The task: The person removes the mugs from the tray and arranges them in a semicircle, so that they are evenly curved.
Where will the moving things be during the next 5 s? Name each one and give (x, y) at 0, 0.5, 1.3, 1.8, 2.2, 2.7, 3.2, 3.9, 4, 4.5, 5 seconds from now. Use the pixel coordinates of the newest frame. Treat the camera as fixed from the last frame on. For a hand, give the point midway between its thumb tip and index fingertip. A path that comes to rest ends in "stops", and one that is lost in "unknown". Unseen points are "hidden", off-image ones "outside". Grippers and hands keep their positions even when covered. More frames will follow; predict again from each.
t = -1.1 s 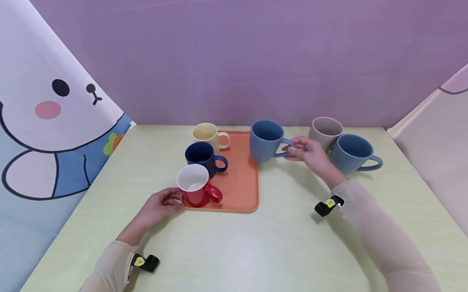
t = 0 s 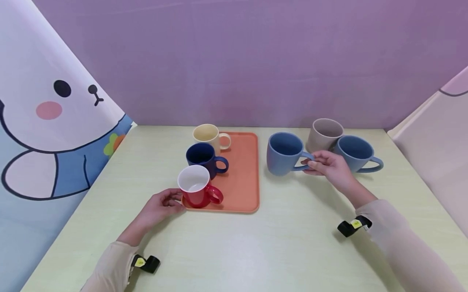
light blue mug: (284, 154) (295, 161) (315, 169) (327, 172) (336, 175) (346, 181) (355, 183) (359, 183) stops
right hand: (307, 162) (318, 170) (339, 179) (352, 183) (362, 185) (374, 189) (384, 191) (389, 192) stops

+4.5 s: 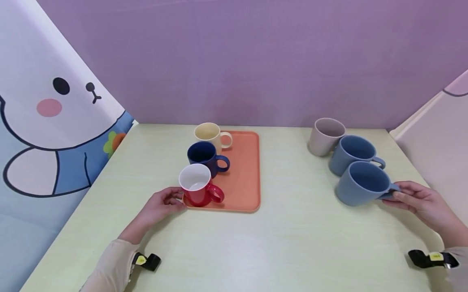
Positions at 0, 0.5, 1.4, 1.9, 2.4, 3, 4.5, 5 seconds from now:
right hand: (393, 192) (394, 191) (395, 163) (351, 166) (305, 178) (258, 195) (212, 198) (213, 198)

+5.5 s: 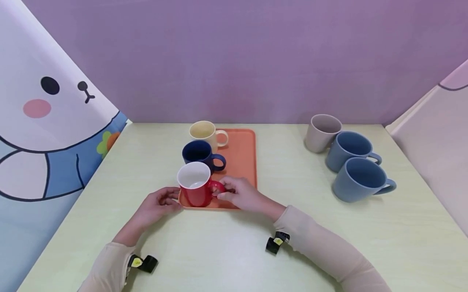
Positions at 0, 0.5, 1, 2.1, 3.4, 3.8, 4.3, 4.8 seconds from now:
red mug with white interior: (195, 184) (203, 181) (219, 182) (269, 182) (314, 194) (327, 200) (341, 205) (351, 208)
right hand: (214, 195) (223, 195) (240, 197) (290, 200) (340, 212) (355, 217) (370, 221) (381, 224)

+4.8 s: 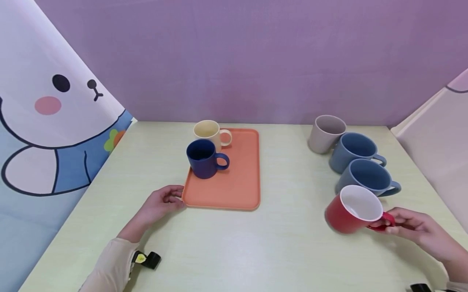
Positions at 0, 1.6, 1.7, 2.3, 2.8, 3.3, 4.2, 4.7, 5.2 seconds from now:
red mug with white interior: (354, 209) (362, 215) stops
right hand: (385, 226) (394, 227) (394, 226) (401, 211) (401, 189) (378, 180) (320, 176) (286, 179) (258, 176)

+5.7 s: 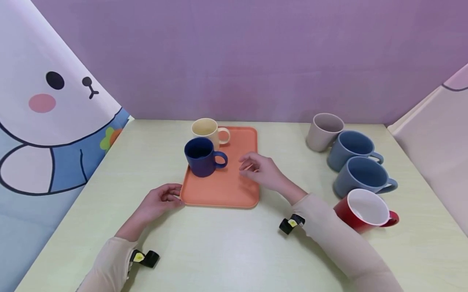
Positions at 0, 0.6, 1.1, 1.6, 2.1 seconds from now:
right hand: (238, 167) (223, 158) (215, 158) (215, 157) unknown

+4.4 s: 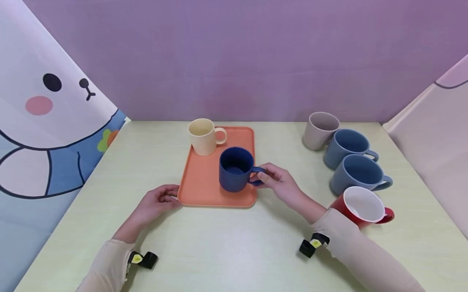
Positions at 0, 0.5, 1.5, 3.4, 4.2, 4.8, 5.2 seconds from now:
navy blue mug: (235, 170) (253, 177) (278, 195) (319, 219) (325, 222) stops
right hand: (253, 173) (271, 182) (298, 206) (342, 235) (348, 237) (351, 240) (352, 239)

